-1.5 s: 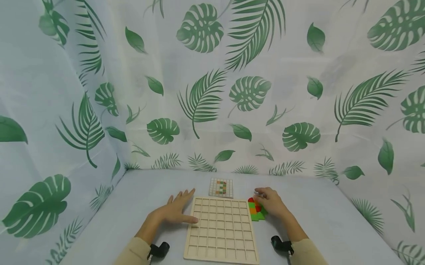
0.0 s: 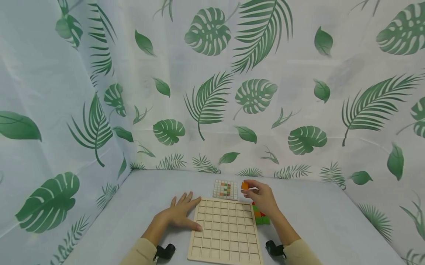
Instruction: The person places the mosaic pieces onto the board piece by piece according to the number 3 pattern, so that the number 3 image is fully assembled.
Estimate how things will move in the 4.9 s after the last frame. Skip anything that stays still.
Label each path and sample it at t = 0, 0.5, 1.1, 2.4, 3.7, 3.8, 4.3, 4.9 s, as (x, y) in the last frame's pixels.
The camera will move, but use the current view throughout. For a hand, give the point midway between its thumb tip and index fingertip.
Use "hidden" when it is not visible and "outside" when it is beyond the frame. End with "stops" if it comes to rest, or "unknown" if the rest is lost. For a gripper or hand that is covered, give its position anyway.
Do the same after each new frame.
orange square tile: (245, 186) (230, 189) (222, 202) (217, 210) stops
right hand: (250, 186) (235, 190) (228, 201) (223, 211) (223, 206) (225, 203) (246, 187) (255, 190)

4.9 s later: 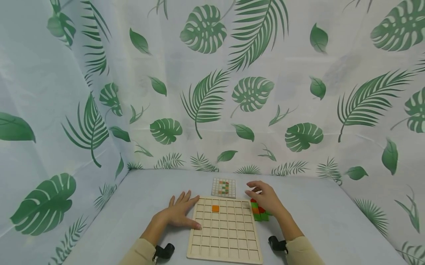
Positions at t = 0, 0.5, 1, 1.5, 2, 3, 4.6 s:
green square tile: (254, 205) (254, 205) (254, 205) (254, 205) (254, 206) (254, 204) (238, 190)
right hand: (253, 187) (257, 189) (259, 194) (260, 202) (260, 203) (260, 204) (243, 191)

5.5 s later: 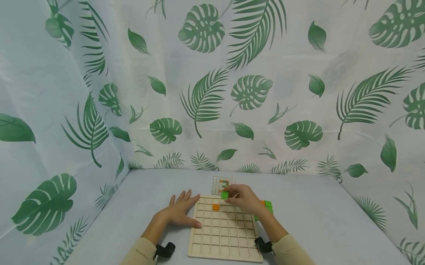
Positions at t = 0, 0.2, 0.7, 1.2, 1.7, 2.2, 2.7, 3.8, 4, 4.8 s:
green square tile: (224, 195) (224, 195) (223, 202) (225, 207) stops
right hand: (230, 195) (230, 196) (229, 201) (230, 205) (229, 206) (229, 208) (228, 208) (228, 208) (228, 207) (239, 191)

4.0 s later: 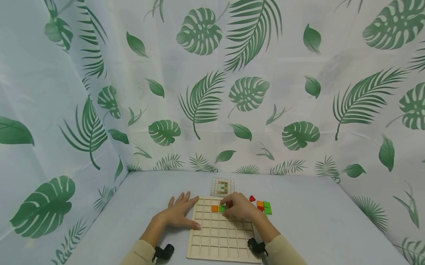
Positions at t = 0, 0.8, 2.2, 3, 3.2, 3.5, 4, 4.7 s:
right hand: (227, 208) (237, 192) (258, 192) (258, 198) (258, 198) (259, 200) (260, 197) (256, 191)

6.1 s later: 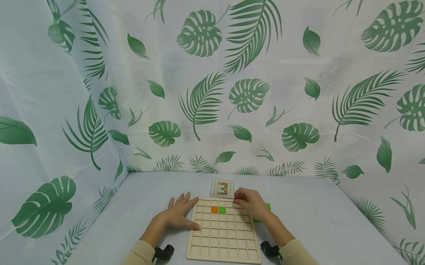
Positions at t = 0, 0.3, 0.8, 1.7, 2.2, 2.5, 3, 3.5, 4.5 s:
red quarter-circle tile: (236, 201) (233, 204) (231, 208) stops
right hand: (241, 199) (238, 201) (236, 205) (235, 208) (235, 209) (236, 210) (236, 210) (235, 209) (246, 200)

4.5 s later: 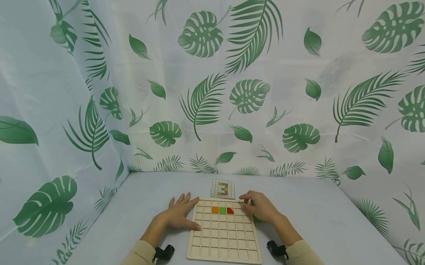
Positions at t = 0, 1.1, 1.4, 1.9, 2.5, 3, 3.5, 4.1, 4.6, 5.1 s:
green square tile: (267, 206) (267, 206) (267, 206) (267, 206) (267, 206) (267, 206) (267, 206) (267, 204) (266, 201) (259, 200)
right hand: (247, 201) (262, 199) (264, 199) (267, 200) (270, 203) (270, 204) (271, 204) (271, 204) (272, 200) (265, 198)

